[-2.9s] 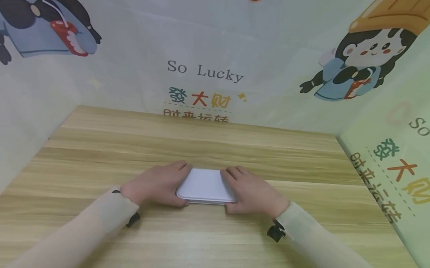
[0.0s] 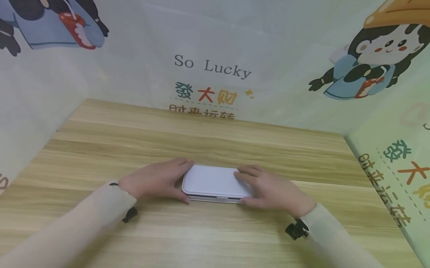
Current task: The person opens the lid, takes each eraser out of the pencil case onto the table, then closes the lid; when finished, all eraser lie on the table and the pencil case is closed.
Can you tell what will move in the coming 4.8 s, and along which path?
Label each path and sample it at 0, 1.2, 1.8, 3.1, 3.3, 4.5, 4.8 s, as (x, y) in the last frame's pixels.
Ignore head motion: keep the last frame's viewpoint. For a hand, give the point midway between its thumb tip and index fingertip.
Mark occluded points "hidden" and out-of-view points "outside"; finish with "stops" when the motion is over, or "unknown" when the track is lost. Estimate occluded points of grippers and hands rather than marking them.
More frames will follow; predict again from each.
white pencil case lid: (216, 181) (225, 162) (225, 154) stops
left hand: (190, 181) (187, 173) stops
right hand: (230, 183) (245, 165) (252, 150) (249, 154) (252, 150) (223, 179) (222, 179)

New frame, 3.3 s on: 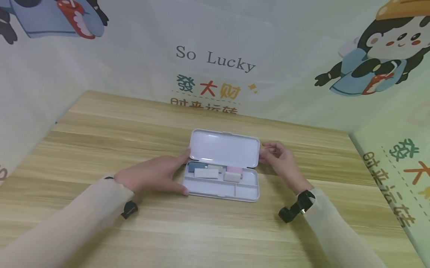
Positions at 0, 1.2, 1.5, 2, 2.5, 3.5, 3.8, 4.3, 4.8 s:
small white eraser: (232, 176) (229, 178) (229, 178) (230, 177) (233, 170) (274, 148) stops
right hand: (254, 147) (224, 175) (223, 175) (225, 175) (228, 167) (267, 147) stops

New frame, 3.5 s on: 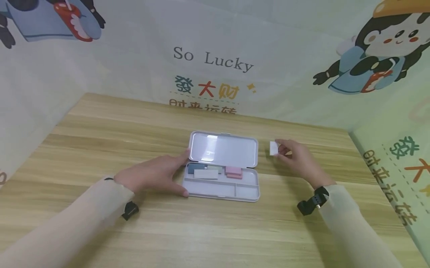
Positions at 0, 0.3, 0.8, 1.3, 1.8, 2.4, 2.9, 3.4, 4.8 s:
right hand: (267, 147) (266, 149) (266, 148) (265, 149) (266, 149) (265, 144) (236, 165) (226, 170) (223, 172)

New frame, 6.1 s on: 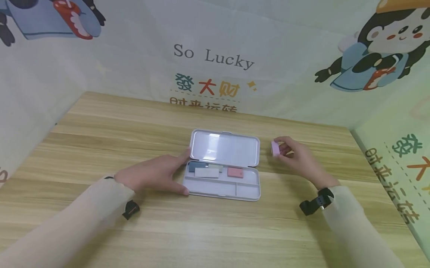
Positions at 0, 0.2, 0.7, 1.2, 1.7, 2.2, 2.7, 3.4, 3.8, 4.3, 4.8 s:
light pink eraser: (275, 148) (283, 149) (293, 151) stops
right hand: (266, 148) (273, 148) (282, 149) (283, 150) (283, 150) (284, 148) (263, 145) (228, 171) (224, 170) (226, 169) (226, 173)

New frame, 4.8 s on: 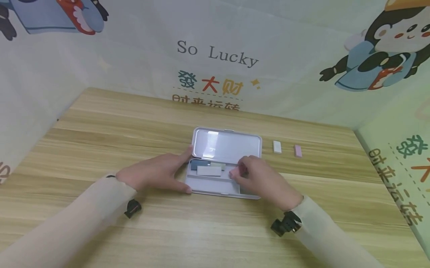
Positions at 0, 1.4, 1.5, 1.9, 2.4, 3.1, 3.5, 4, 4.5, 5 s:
coral pink eraser: (235, 172) (271, 162) (281, 159) (308, 155) (318, 153) stops
right hand: (228, 171) (262, 159) (270, 158) (295, 153) (304, 151) (305, 151) (305, 152) (296, 144) (243, 156) (211, 167)

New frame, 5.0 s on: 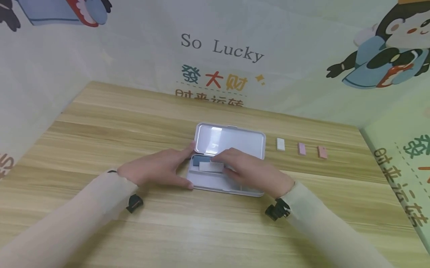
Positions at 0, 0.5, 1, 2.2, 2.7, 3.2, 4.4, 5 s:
long white eraser: (211, 167) (209, 167) (209, 169) (224, 159) (254, 158) (279, 161) (283, 167) (282, 169)
right hand: (213, 163) (208, 164) (206, 167) (221, 158) (249, 156) (271, 160) (273, 167) (269, 157)

